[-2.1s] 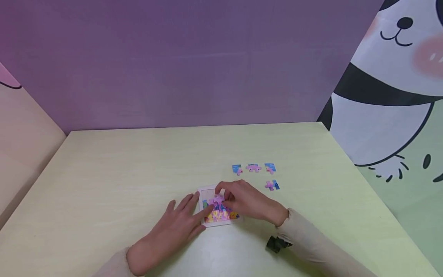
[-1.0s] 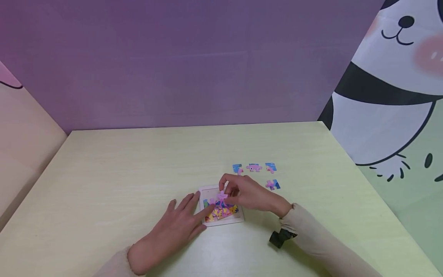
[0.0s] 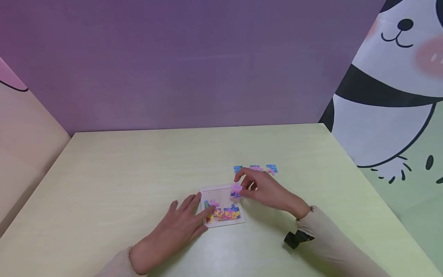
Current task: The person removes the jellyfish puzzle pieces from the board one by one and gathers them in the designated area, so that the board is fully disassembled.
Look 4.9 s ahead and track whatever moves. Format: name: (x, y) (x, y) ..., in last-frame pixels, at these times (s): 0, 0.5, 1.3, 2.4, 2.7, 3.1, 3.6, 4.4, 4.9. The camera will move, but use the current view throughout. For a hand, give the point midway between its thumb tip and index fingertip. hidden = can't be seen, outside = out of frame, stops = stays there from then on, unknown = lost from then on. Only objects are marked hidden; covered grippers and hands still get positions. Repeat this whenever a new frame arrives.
pink and purple cross-shaped puzzle piece: (236, 191) (251, 185) (257, 185) hidden hidden (258, 187) stops
left hand: (220, 214) (217, 214) (217, 218) (217, 217) (217, 219) (220, 222) (219, 221) (218, 226) (218, 225)
right hand: (245, 187) (260, 181) (266, 181) (255, 185) (239, 190) (221, 199) (221, 203) stops

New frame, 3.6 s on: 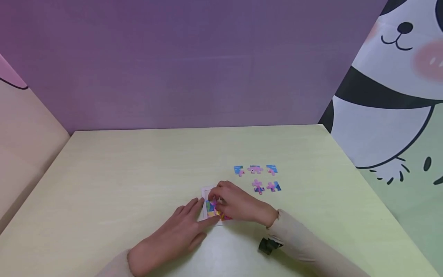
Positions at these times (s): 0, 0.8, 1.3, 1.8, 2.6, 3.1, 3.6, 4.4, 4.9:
green and pink puzzle piece: (211, 205) (209, 207) (210, 206) (210, 206) (217, 198) (228, 193) (242, 180) (243, 186) (244, 186)
right hand: (222, 203) (219, 203) (220, 204) (221, 202) (228, 195) (239, 190) (251, 178) (253, 184) (251, 183)

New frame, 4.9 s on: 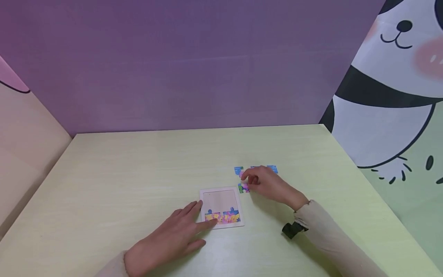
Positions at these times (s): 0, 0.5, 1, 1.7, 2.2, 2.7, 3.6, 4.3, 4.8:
blue and orange corner puzzle piece: (233, 215) (233, 215) (233, 215) (233, 218) (230, 213) (230, 212) (232, 213) (260, 210) (275, 201)
right hand: (251, 184) (242, 195) (241, 212) (240, 216) (237, 210) (238, 210) (242, 207) (268, 203) (281, 196)

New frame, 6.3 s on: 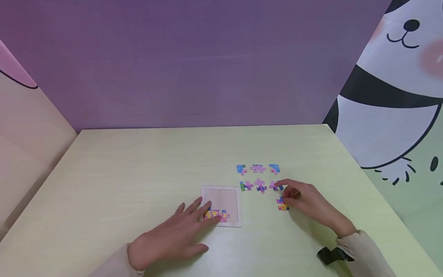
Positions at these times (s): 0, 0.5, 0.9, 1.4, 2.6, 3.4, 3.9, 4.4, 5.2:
pink and yellow edge puzzle piece: (222, 215) (222, 215) (216, 206) (214, 206) (215, 206) (216, 205) (216, 205) (222, 205) (245, 197)
yellow corner puzzle piece with blue tab: (210, 215) (210, 215) (204, 206) stops
square pale pink puzzle board: (221, 206) (221, 206) (215, 197) stops
left hand: (222, 228) (221, 226) (219, 218) (218, 216) (212, 206) stops
right hand: (285, 193) (277, 195) (255, 192) (224, 203) (225, 204) (223, 205) (225, 204) (231, 203) (255, 192)

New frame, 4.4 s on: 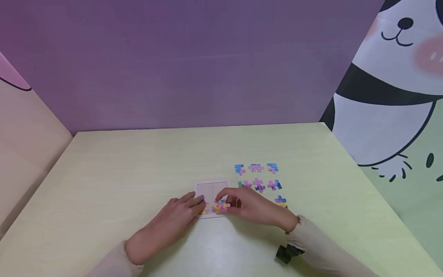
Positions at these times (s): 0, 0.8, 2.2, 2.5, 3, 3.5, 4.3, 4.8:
pink and yellow edge puzzle piece: (221, 206) (244, 198) (259, 203) stops
right hand: (230, 204) (254, 193) (269, 199) (269, 199) (269, 198) (258, 197) (219, 198) (214, 204)

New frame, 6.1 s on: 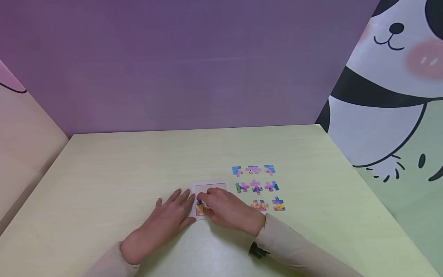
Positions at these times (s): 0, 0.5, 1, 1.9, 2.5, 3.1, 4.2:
yellow corner puzzle piece with blue tab: (201, 209) (199, 209) (198, 208) (208, 207) (227, 206) (239, 204) hidden
right hand: (211, 203) (209, 202) (207, 202) (217, 202) (237, 200) (249, 199) unknown

